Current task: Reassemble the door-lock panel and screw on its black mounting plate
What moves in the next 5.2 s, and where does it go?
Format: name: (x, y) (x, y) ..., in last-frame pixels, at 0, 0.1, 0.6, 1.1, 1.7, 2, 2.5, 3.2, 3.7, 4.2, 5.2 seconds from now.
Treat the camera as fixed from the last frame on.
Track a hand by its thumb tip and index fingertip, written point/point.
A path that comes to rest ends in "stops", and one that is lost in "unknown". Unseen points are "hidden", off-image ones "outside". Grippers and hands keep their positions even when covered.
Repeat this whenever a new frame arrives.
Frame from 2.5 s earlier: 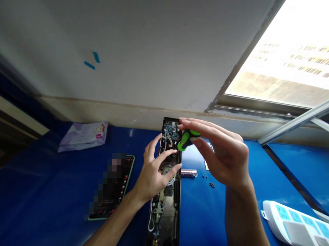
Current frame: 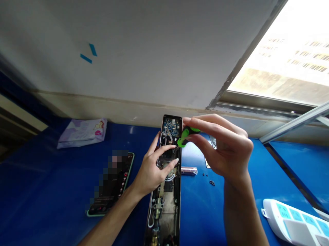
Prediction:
left hand: (176, 159)/(175, 148) (176, 159)/(175, 147) (175, 159)/(175, 147) (175, 159)/(175, 147) (175, 159)/(175, 147) (175, 159)/(175, 148) (175, 159)/(174, 147) (174, 159)/(174, 147) (174, 158)/(174, 147) (173, 155)/(173, 144) (172, 148)/(174, 138)
right hand: (188, 137)/(181, 120) (184, 137)/(183, 120) (194, 132)/(185, 113) (196, 132)/(185, 112) (185, 139)/(184, 122) (189, 138)/(184, 122) (185, 140)/(183, 124) (190, 152)/(182, 144) (187, 150)/(180, 140) (189, 146)/(184, 134) (224, 129)/(238, 127)

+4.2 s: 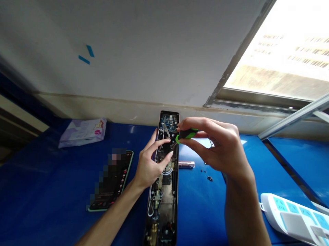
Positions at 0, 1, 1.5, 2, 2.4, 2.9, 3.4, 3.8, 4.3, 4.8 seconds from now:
green and black screwdriver: (184, 136) (222, 134) (198, 169) (192, 171) (191, 187) (191, 187) (191, 187) (191, 187) (191, 187) (232, 156)
small dark metal lock cam: hidden (209, 157) (209, 157) (209, 157) (211, 156) (211, 155) (169, 161) stops
left hand: (170, 152)/(170, 141) (169, 144)/(171, 135) (180, 162)/(184, 142) (179, 162)/(185, 142) (198, 165)/(204, 162) (194, 160)/(201, 155) (157, 153)/(162, 142) (159, 157)/(165, 146) (167, 163)/(176, 154) (193, 161)/(200, 157)
right hand: (182, 141)/(176, 129) (218, 124)/(231, 122) (194, 170)/(202, 180) (187, 174)/(187, 178) (211, 159)/(209, 158) (207, 156)/(208, 153) (172, 164)/(169, 160) (169, 163)/(165, 161) (186, 173)/(193, 177) (226, 155)/(226, 155)

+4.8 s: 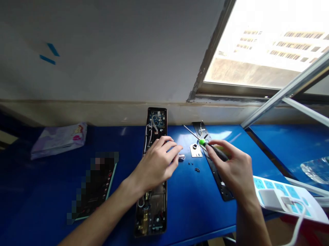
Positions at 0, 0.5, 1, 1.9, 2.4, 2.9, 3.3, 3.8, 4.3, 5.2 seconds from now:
green and black screwdriver: (207, 146) (229, 152) (230, 152) (186, 160) (138, 177) (151, 167) (143, 170) hidden (96, 194) (76, 213)
small black screw: (192, 164) (192, 164) (194, 162) (162, 164) (160, 173) (158, 174) (156, 173) (153, 169) hidden hidden
left hand: (177, 156)/(184, 152) (190, 164)/(188, 168) (189, 164)/(190, 163) (161, 165)/(163, 166) (154, 175)/(158, 178) (153, 177)/(154, 178) (150, 177)/(151, 178) (148, 184)/(149, 173) (143, 187)/(144, 173) (149, 191)/(149, 171)
right hand: (206, 146)/(207, 146) (218, 144)/(222, 142) (219, 144)/(223, 142) (193, 140)/(202, 132) (167, 158)/(166, 131) (176, 150)/(185, 129) (174, 157)/(188, 127) (147, 170)/(150, 144) (137, 173)/(131, 149) (127, 181)/(113, 170)

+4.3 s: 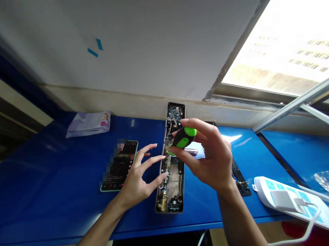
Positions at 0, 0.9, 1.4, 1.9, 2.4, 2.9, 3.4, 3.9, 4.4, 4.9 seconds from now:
green and black screwdriver: (181, 140) (174, 149) (173, 157) (175, 157) (173, 154) (172, 157) (172, 157) (170, 156) (172, 157) (194, 155)
left hand: (163, 170)/(164, 158) (166, 175)/(168, 158) (162, 167)/(164, 149) (163, 166)/(166, 151) (163, 166)/(166, 151) (163, 167)/(166, 151) (164, 168)/(166, 151) (165, 170)/(166, 153) (166, 170)/(166, 153) (166, 163)/(169, 147)
right hand: (172, 150)/(180, 123) (166, 154)/(164, 139) (172, 159)/(167, 148) (175, 157)/(168, 142) (182, 153)/(167, 135) (177, 157)/(162, 144) (168, 159)/(162, 148) (169, 158)/(160, 149) (174, 165)/(164, 161) (191, 160)/(204, 143)

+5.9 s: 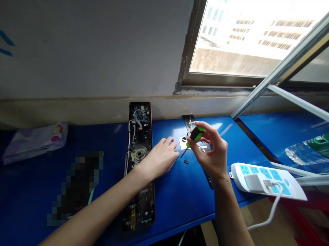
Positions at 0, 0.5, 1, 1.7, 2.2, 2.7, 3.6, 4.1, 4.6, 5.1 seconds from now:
green and black screwdriver: (193, 139) (196, 139) (203, 141) (166, 156) (142, 167) (143, 168) (141, 168) (139, 168) (140, 170) (142, 168)
small black screw: (180, 157) (181, 158) (172, 160) (146, 171) (137, 175) (138, 172) (132, 176) (130, 176) stops
left hand: (174, 157)/(175, 160) (176, 158)/(176, 159) (174, 161)/(174, 160) (151, 169)/(151, 168) (147, 177)/(148, 168) (146, 176)/(148, 167) (142, 173)/(143, 156) (143, 173)/(139, 150) stops
right hand: (190, 140)/(195, 125) (192, 141)/(198, 126) (196, 142)/(217, 120) (163, 157)/(183, 136) (142, 172)/(130, 156) (143, 171)/(136, 157) (159, 167)/(141, 151) (157, 164)/(140, 156) (152, 164)/(142, 155) (154, 160)/(143, 150)

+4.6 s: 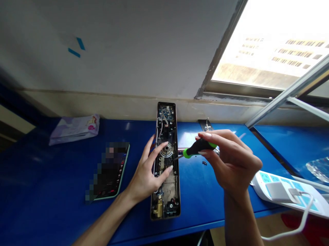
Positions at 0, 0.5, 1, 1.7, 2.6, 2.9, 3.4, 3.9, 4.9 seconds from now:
green and black screwdriver: (193, 149) (195, 148) (192, 145) (192, 150) (192, 151) (196, 149) (191, 157) (216, 151) (233, 142)
small black screw: (173, 160) (173, 159) (174, 160) (174, 160) (180, 159) (182, 159) hidden hidden hidden
right hand: (198, 148)/(205, 133) (201, 144)/(205, 130) (202, 144)/(200, 125) (192, 152)/(197, 136) (194, 160)/(190, 139) (189, 156)/(195, 137) (187, 161)/(187, 144) (205, 159)/(228, 138) (225, 147)/(252, 125)

